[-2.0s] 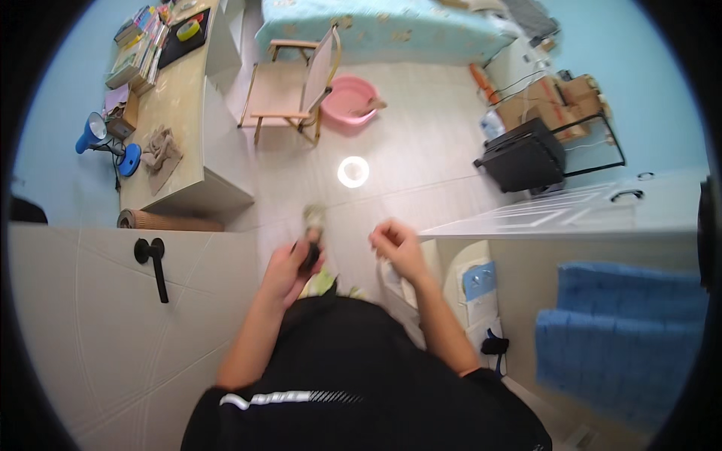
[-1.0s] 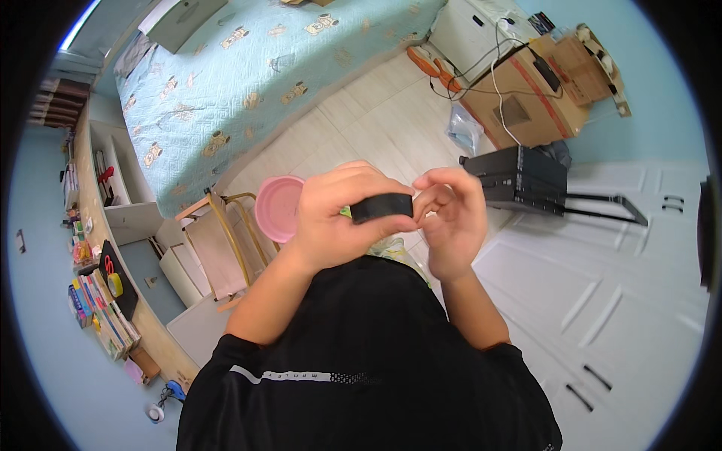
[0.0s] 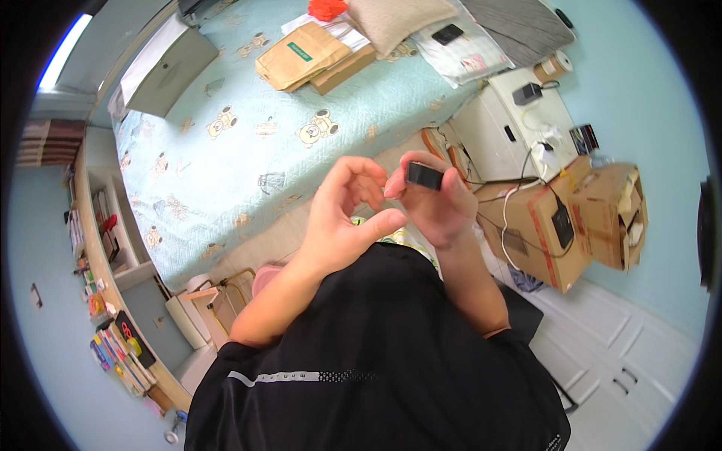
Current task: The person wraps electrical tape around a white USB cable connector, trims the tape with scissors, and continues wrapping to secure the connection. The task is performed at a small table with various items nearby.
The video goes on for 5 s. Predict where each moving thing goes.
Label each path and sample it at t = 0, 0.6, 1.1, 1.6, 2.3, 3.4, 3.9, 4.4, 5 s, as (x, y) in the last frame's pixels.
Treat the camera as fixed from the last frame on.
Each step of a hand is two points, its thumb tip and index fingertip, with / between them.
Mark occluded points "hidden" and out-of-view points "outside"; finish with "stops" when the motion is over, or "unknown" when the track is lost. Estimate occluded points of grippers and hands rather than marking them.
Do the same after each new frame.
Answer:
black electrical tape roll: (424, 176) (349, 100) (303, 96) (289, 108) (311, 120) (310, 128) (319, 126) (322, 124) (315, 142)
left hand: (401, 212)/(382, 166) (333, 108)/(352, 103) (291, 93)/(314, 93) (292, 109)/(308, 111) (303, 115)/(308, 88) (312, 162)/(309, 82) (297, 129)/(340, 124) (299, 117)/(345, 129) (311, 146)/(332, 133)
right hand: (462, 172)/(401, 158) (352, 119)/(359, 71) (297, 112)/(310, 104) (302, 126)/(306, 112) (309, 144)/(320, 126) (313, 157)/(328, 140) (314, 147)/(329, 137) (311, 144)/(328, 137) (347, 145)/(341, 125)

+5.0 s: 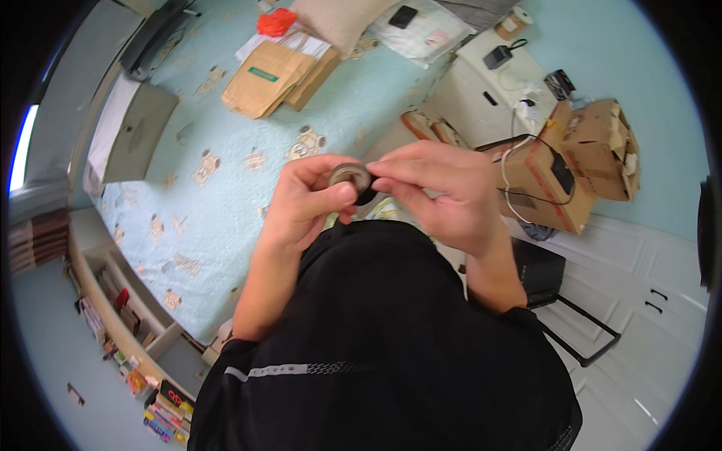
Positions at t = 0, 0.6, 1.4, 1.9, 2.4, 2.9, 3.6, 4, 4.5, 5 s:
black electrical tape roll: (353, 184) (376, 183) (377, 181) (384, 189) (387, 206) (388, 209) (390, 216) (392, 205) (396, 211) (390, 205)
left hand: (349, 189)/(361, 167) (373, 180)/(382, 175) (381, 177)/(388, 177) (395, 187)/(397, 190) (393, 207)/(400, 207) (395, 209)/(402, 210) (389, 212)/(399, 218) (399, 204)/(403, 210) (398, 204)/(403, 214) (386, 192)/(408, 210)
right hand: (390, 180)/(382, 164) (405, 171)/(399, 162) (407, 166)/(407, 164) (416, 178)/(416, 178) (422, 198)/(421, 193) (422, 204)/(426, 206) (425, 215)/(424, 205) (433, 201)/(427, 198) (430, 204)/(426, 203) (424, 205)/(420, 197)

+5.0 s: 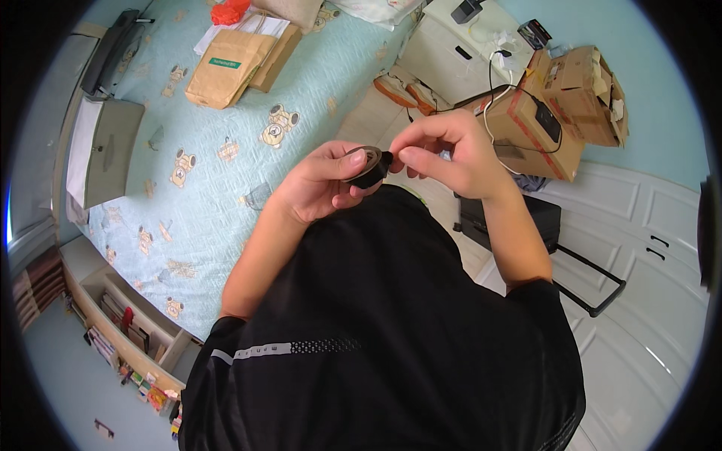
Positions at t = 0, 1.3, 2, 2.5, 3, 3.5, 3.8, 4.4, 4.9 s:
black electrical tape roll: (365, 167) (294, 211) (348, 411) (315, 427) (249, 438) (250, 435) (259, 421) (248, 438) (233, 439)
left hand: (358, 153)/(387, 169) (269, 201)/(301, 202) (333, 419)/(349, 407) (302, 424)/(320, 421) (245, 441)/(253, 438) (246, 445)/(231, 436) (254, 435)/(238, 426) (250, 444)/(240, 436) (234, 443)/(230, 435)
right hand: (403, 162)/(397, 155) (283, 198)/(295, 192) (287, 406)/(303, 398) (280, 435)/(288, 429) (218, 431)/(219, 425) (223, 426)/(226, 424) (235, 409)/(241, 411) (217, 405)/(215, 402) (199, 408)/(197, 404)

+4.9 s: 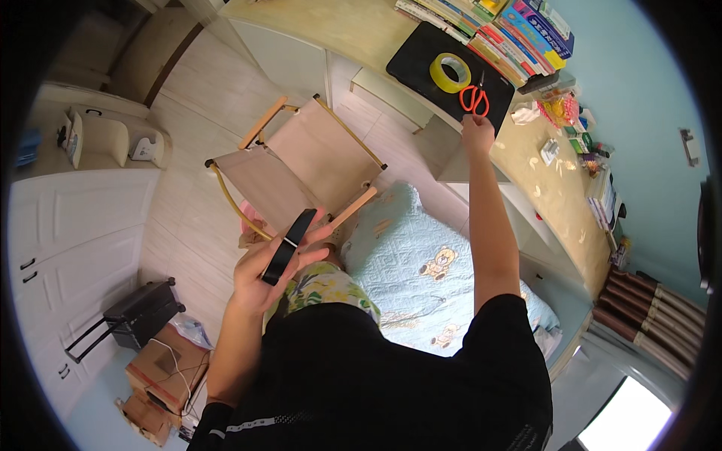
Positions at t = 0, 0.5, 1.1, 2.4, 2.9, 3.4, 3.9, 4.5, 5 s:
black electrical tape roll: (279, 260) (277, 249) (184, 320) outside outside outside outside outside outside
red-handled scissors: (475, 98) (477, 114) (259, 285) (195, 428) (207, 448) (213, 444) stops
white USB cable: hidden hidden hidden (219, 434) (219, 434) (219, 434) (206, 438) (191, 432) (191, 431)
left hand: (278, 242)/(311, 216) (267, 224)/(303, 202) (167, 309)/(184, 278) outside outside outside outside outside/(204, 443) outside/(207, 446)
right hand: (466, 115)/(467, 119) (467, 112)/(475, 119) (268, 293)/(263, 276) (201, 428)/(198, 422) (207, 445)/(204, 443) (212, 440)/(210, 440) (206, 443)/(206, 442) (191, 440)/(190, 439) (193, 441)/(196, 441)

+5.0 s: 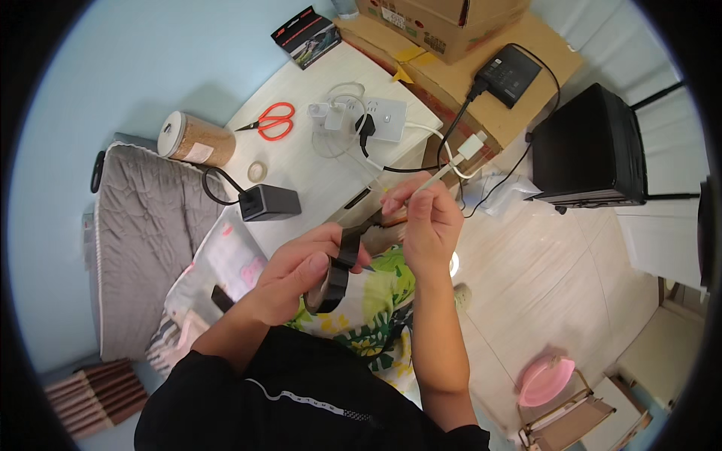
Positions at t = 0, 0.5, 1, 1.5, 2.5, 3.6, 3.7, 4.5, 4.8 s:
black electrical tape roll: (327, 286) (289, 289) (321, 257) (330, 231) (309, 247) (321, 233) stops
white USB cable: (434, 178) (373, 205) (397, 245) (396, 241) (395, 200) (379, 191) (374, 194) (362, 203) (359, 204)
left hand: (326, 258)/(366, 263) (285, 273)/(299, 274) (319, 244)/(333, 246) (320, 223)/(349, 220) (313, 219)/(327, 222) (333, 208)/(339, 206) (332, 208)/(339, 205) (334, 210)/(345, 205) (335, 210)/(345, 206)
right hand: (422, 193)/(399, 196) (354, 230)/(340, 233) (346, 228)/(347, 235) (333, 214)/(342, 224) (353, 198)/(359, 196) (366, 197)/(362, 211) (362, 202)/(359, 216) (351, 205)/(349, 229) (348, 206)/(348, 229)

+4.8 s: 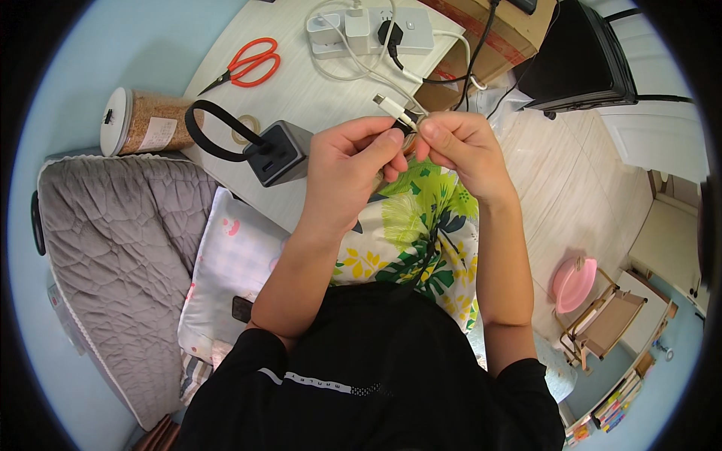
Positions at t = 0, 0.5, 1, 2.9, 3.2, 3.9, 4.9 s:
white USB cable: (413, 125) (408, 126) (405, 130) (403, 127) (403, 124) (403, 118) (395, 114)
right hand: (425, 122)/(421, 156) (418, 125)/(417, 157) (412, 131)/(412, 152) (409, 127)/(410, 151) unknown

